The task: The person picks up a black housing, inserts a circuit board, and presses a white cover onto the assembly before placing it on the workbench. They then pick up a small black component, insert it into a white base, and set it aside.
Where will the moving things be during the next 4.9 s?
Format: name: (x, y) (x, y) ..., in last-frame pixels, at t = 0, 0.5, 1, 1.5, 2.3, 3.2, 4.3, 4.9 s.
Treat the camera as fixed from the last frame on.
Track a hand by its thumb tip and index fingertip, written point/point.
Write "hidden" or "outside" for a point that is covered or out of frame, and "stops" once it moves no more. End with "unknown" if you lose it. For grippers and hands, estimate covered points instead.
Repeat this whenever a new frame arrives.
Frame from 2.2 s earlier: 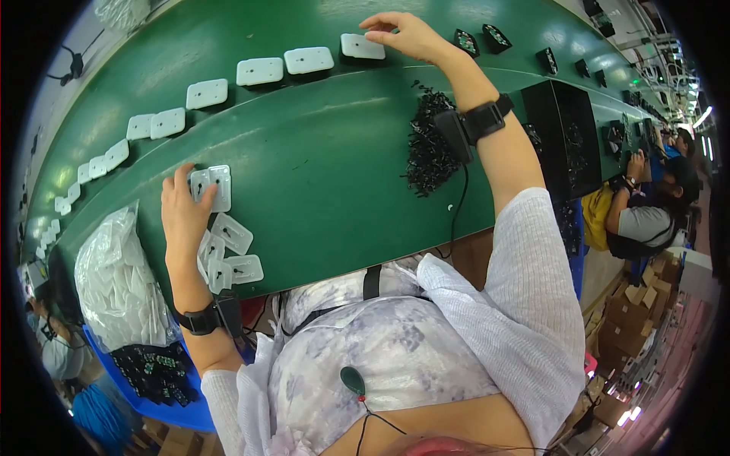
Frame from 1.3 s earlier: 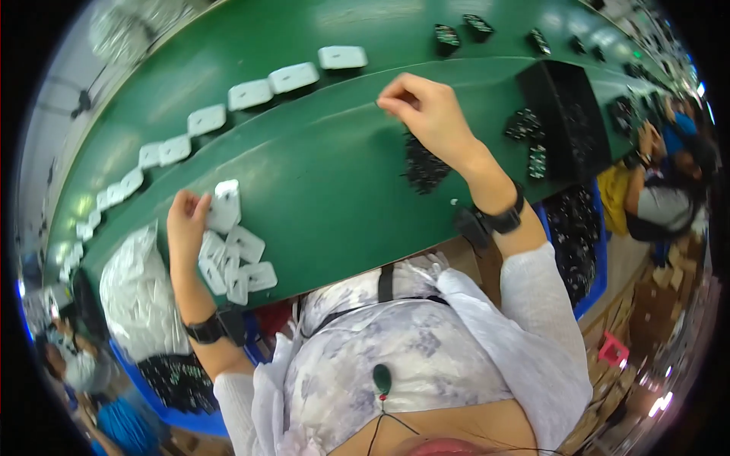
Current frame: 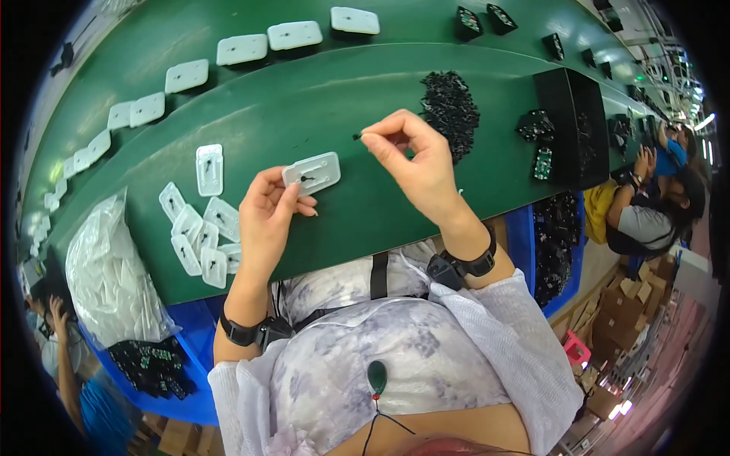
white plastic cover: (313, 173) (330, 180) (289, 162) (294, 159) (294, 159) (306, 139) (315, 115) (366, 56)
black housing with circuit board: (468, 24) (468, 24) (468, 24) (460, 22) (456, 19) (330, 116) (300, 113) (348, 37)
small black pin: (357, 137) (379, 137) (353, 188) stops
left hand: (295, 184)/(295, 169) (311, 184)/(311, 166) (281, 155)/(279, 129) (300, 178)/(274, 139) (302, 181)/(284, 146) (279, 159)/(277, 113) (304, 134)/(309, 132) (296, 140)/(278, 120)
right hand: (369, 140)/(369, 137) (391, 136)/(393, 134) (389, 93)/(393, 86) (445, 27)/(465, 12) (447, 19)/(454, 12) (356, 122)/(331, 97) (319, 111)/(314, 83) (363, 46)/(354, 19)

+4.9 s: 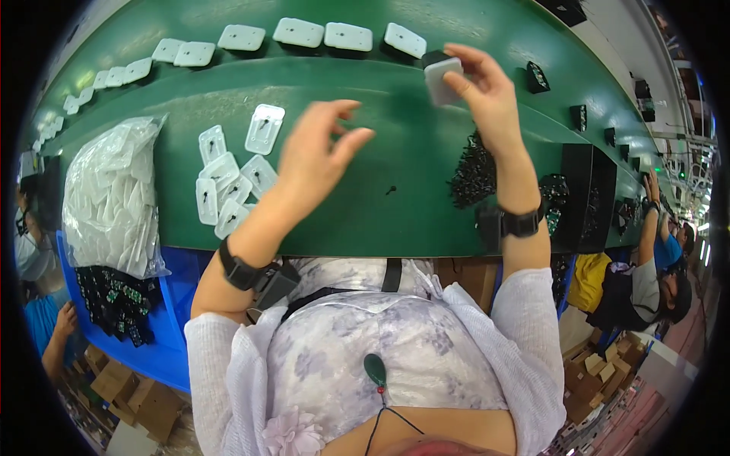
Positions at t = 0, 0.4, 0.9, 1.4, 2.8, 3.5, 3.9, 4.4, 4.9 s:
white plastic cover: (444, 82) (459, 60) (439, 47) stops
white plastic cover: (265, 129) (268, 125) (263, 124) (315, 121) (339, 128) hidden hidden (333, 116) (344, 114)
black housing with circuit board: (536, 78) (536, 78) (533, 75) (530, 73) (366, 124) (365, 129) (379, 109) (323, 98) (363, 91)
left hand: (361, 130)/(349, 106) (280, 138)/(258, 106) (265, 136)/(256, 100) (298, 138)/(306, 99) (305, 140)/(315, 105) (339, 149)/(350, 113) (356, 128)/(351, 105) (327, 119)/(320, 95) (335, 119)/(334, 105)
right hand: (446, 73)/(445, 47) (455, 51)/(448, 41) (472, 33)/(467, 28) (518, 76)/(530, 66) (379, 137)/(373, 104) (371, 139)/(360, 111) (376, 119)/(365, 94) (354, 94)/(335, 77) (373, 93)/(353, 75)

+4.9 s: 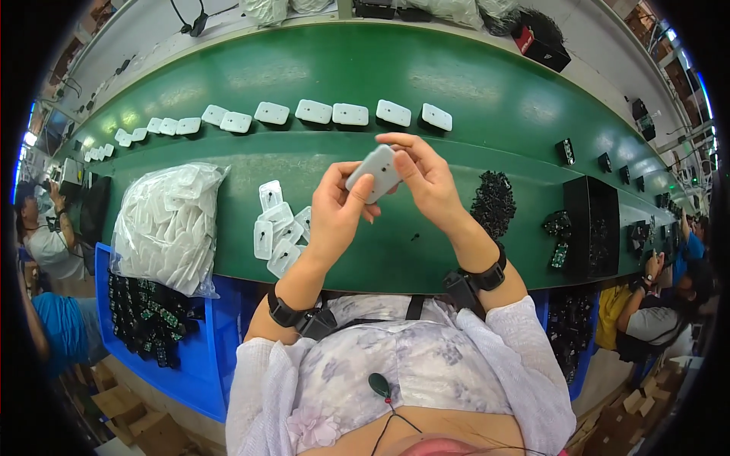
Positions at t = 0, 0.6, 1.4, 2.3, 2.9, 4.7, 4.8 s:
white plastic cover: (375, 173) (433, 161) (472, 131) (457, 125) stops
white plastic cover: hidden hidden hidden hidden (333, 203) (405, 205) (405, 205)
black housing with circuit board: (376, 157) (417, 147) (463, 138) (449, 135) stops
left hand: (369, 175)/(368, 168) (421, 180)/(409, 154) (237, 186)/(225, 186) (142, 214)/(128, 210) (332, 206)/(328, 185) (394, 215)/(397, 210) (393, 215)/(396, 209)
right hand: (393, 156)/(380, 145) (443, 154)/(438, 132) (472, 124)/(469, 124) (533, 173)/(530, 167) (407, 260)/(399, 232) (411, 212)/(417, 205) (411, 213)/(416, 208)

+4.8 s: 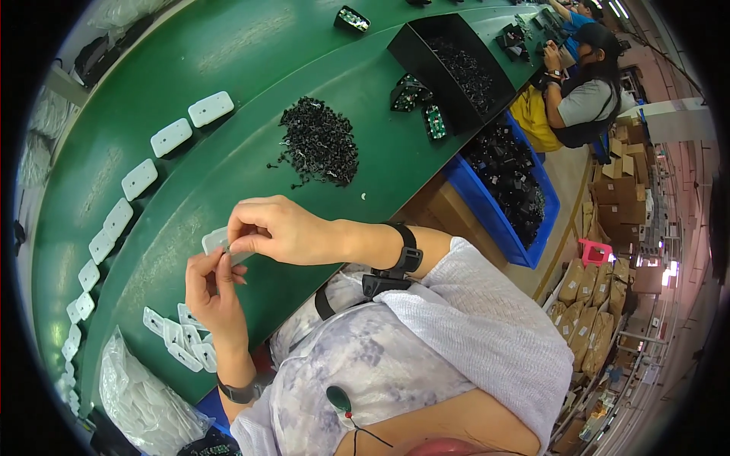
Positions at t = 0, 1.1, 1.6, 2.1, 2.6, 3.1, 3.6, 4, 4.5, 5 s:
white plastic cover: (225, 244) (213, 253) (214, 250) (221, 250) (237, 262) (223, 252) (219, 246) (217, 247) (219, 258) (213, 262)
black housing with circuit board: (403, 95) (403, 95) (403, 95) (403, 95) (403, 95) (403, 95) (353, 93) (251, 162) (243, 183) (224, 260)
small black pin: hidden (237, 245) (233, 253) (230, 262) (226, 270) (214, 251) (209, 243) (222, 241) (239, 239) hidden
left hand: (228, 258)/(225, 251) (231, 257)/(229, 246) (230, 260)/(227, 260) (218, 265)/(218, 268) (225, 272)/(226, 265) (194, 242)/(200, 238) (221, 245)/(194, 233) (227, 257)/(198, 238) (234, 264)/(216, 238) (218, 282)/(207, 245)
right hand: (233, 251)/(234, 240) (243, 244)/(244, 236) (232, 248)/(234, 241) (231, 264)/(239, 251) (244, 276)/(247, 255) (334, 122)/(327, 100) (359, 102)/(350, 85) (250, 191)/(246, 183) (268, 170)/(240, 171) (247, 247)/(217, 241)

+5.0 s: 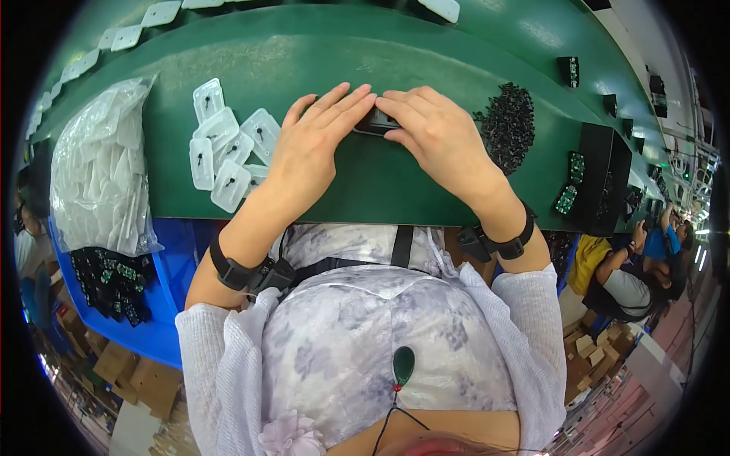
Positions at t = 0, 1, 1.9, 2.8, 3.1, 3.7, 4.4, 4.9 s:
white plastic cover: (400, 116) (407, 117) (482, 16) (460, 2) stops
white plastic cover: hidden hidden hidden hidden (54, 191) (237, 99) (400, 130) (386, 112)
black housing with circuit board: (378, 121) (391, 86) (460, 19) (446, 12) stops
left hand: (327, 129)/(366, 93) (392, 121)/(387, 120) (215, 94)/(189, 79) (81, 178)/(73, 187) (52, 196)/(50, 197) (222, 118)/(222, 89) (390, 133)/(403, 124) (372, 118)/(378, 105)
right hand: (396, 133)/(383, 101) (413, 99)/(414, 67) (467, 18)/(458, 7) (545, 42)/(543, 36) (541, 124)/(551, 116) (537, 126)/(540, 128) (438, 121)/(430, 108) (425, 100)/(422, 99)

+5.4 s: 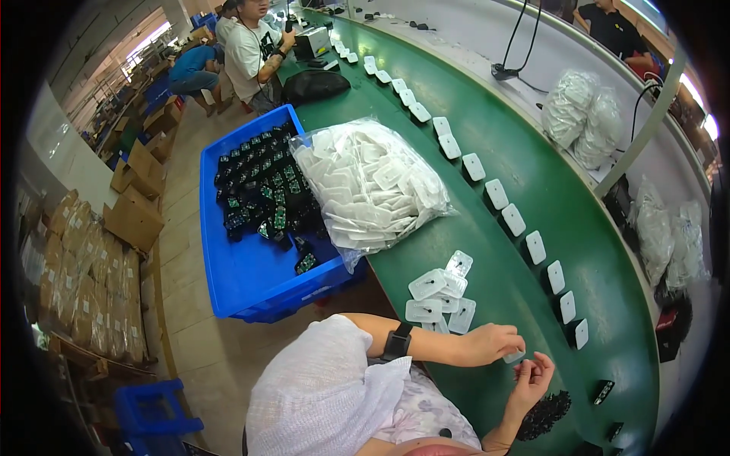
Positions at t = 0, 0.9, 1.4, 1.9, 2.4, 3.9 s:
black housing with circuit board: (602, 392) (602, 392) (602, 392) (602, 392) (602, 392) (554, 355)
left hand: (512, 352)/(517, 350) (497, 348)/(505, 339) (496, 353)/(500, 349) (496, 354)/(501, 351) (494, 350)/(494, 351) (484, 348)/(515, 336)
right hand: (528, 359)/(533, 356) (505, 356)/(509, 357) (505, 360)/(509, 361) (503, 359)/(507, 360) (505, 361)/(514, 362) (547, 365)/(561, 350)

